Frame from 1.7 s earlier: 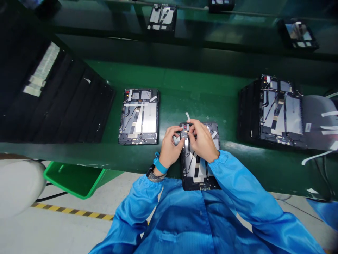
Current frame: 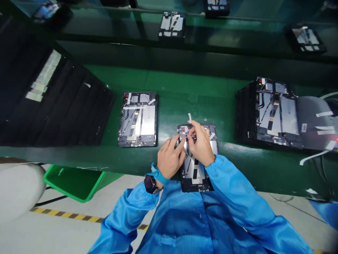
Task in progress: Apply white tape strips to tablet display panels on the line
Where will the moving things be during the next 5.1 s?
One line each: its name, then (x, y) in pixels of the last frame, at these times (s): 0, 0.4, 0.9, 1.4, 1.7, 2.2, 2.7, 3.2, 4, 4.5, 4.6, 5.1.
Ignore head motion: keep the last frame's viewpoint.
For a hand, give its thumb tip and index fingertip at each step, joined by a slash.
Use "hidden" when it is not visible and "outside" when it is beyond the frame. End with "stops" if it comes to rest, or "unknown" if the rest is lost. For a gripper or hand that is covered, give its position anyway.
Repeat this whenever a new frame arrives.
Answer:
short white tape strip: (190, 117) (195, 127) hidden hidden hidden hidden hidden hidden hidden (187, 133) stops
left hand: (182, 148)/(187, 139) (179, 148)/(187, 141) (177, 147)/(186, 142) (176, 146)/(188, 141) stops
right hand: (192, 137)/(187, 123) (191, 140)/(189, 133) (190, 144)/(183, 137) (189, 143)/(182, 138) (190, 141)/(182, 138) (190, 142)/(182, 138) (192, 139)/(183, 139) (192, 140)/(182, 138) (199, 144)/(196, 141) (189, 139)/(188, 141) stops

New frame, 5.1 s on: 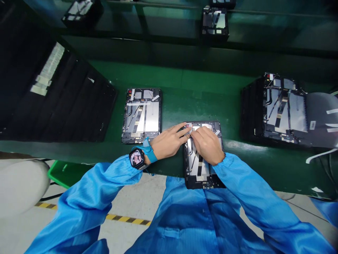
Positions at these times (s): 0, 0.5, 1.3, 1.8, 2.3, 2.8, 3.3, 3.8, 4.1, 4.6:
long white tape strip: (320, 155) (320, 155) (320, 155) (320, 155) (274, 163) (207, 176) (201, 153) (198, 142) (196, 142) (195, 143)
left hand: (179, 141)/(190, 136) (178, 140)/(191, 136) (176, 139)/(191, 133) (178, 141)/(192, 135) (176, 141)/(192, 134) (185, 161)/(194, 160) (191, 150)/(187, 153) (188, 141)/(185, 147) (189, 139)/(186, 142) (185, 138)/(183, 140)
right hand: (194, 135)/(191, 138) (194, 136)/(190, 138) (198, 143)/(191, 136) (319, 164)/(315, 168) unknown

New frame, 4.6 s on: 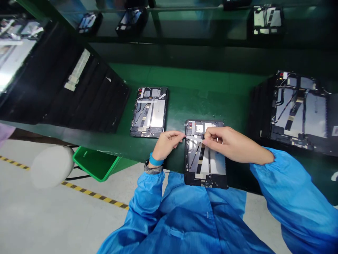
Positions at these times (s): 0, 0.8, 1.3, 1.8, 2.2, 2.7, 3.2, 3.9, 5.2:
left hand: (186, 135)/(185, 137) (188, 141)/(188, 141) (187, 141)/(187, 141) (187, 140)/(187, 140) (187, 140)/(186, 141) (193, 140)/(184, 139) (190, 137)/(184, 138) (211, 169)/(208, 149) (187, 136)/(186, 135)
right hand: (202, 141)/(212, 146) (204, 142)/(212, 147) (207, 139)/(213, 143) (206, 139)/(213, 143) (207, 138)/(213, 143) (207, 138)/(213, 142) (207, 139)/(213, 143) (208, 139)/(213, 142) (207, 136)/(211, 139)

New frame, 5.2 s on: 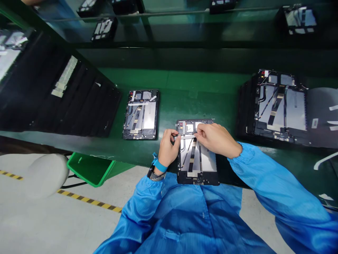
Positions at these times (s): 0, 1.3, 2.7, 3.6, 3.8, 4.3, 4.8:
left hand: (178, 136)/(178, 135) (179, 139)/(180, 134) (207, 170)/(204, 149) (207, 162)/(201, 145) stops
right hand: (197, 135)/(201, 138) (201, 138)/(202, 142) (201, 138)/(203, 142) (201, 138)/(203, 143) (201, 138)/(203, 142) (201, 137)/(202, 140) (207, 142)/(203, 135)

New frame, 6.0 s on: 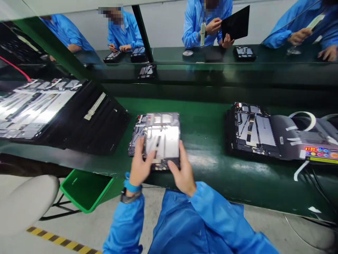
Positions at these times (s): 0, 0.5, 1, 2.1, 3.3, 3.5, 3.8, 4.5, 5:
tablet display panel: (162, 141) (146, 131) stops
tablet display panel: (255, 130) (255, 130) (255, 130) (236, 129) (201, 149) (204, 149) (205, 149) (204, 158) (204, 158)
long white tape strip: (160, 128) (146, 121) stops
short white tape strip: hidden hidden hidden hidden outside outside (253, 167) (220, 172) (215, 166)
short white tape strip: hidden hidden hidden hidden hidden hidden hidden (223, 175) (235, 159)
right hand: (171, 161)/(181, 142) (201, 182)/(194, 168) outside (249, 162)/(264, 147) outside outside (259, 174)/(253, 178) (223, 180)/(220, 180) (226, 171)/(228, 166)

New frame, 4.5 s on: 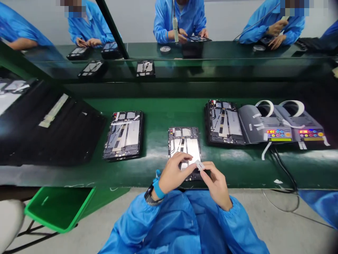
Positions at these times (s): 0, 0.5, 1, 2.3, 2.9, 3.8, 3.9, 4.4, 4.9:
short white tape strip: (199, 164) (194, 159) (197, 159) (196, 150) (208, 165) (196, 130) stops
short white tape strip: (202, 167) (211, 150) (207, 149) (203, 161) (206, 177) (199, 130) (198, 130) (200, 130) (202, 125)
left hand: (192, 164)/(192, 161) (191, 157)/(191, 162) (185, 147)/(187, 145) (193, 147)/(189, 138) (195, 138)/(192, 137) (188, 136)/(191, 138) (189, 136)/(191, 138) (189, 146)/(192, 140) (186, 145)/(192, 137)
right hand: (202, 171)/(199, 171) (204, 162)/(206, 157) (201, 161)/(202, 156) (200, 150)/(201, 154) (217, 172)/(210, 170) (194, 144)/(199, 129) (194, 145)/(198, 129) (195, 144)/(198, 127) (197, 141)/(202, 126)

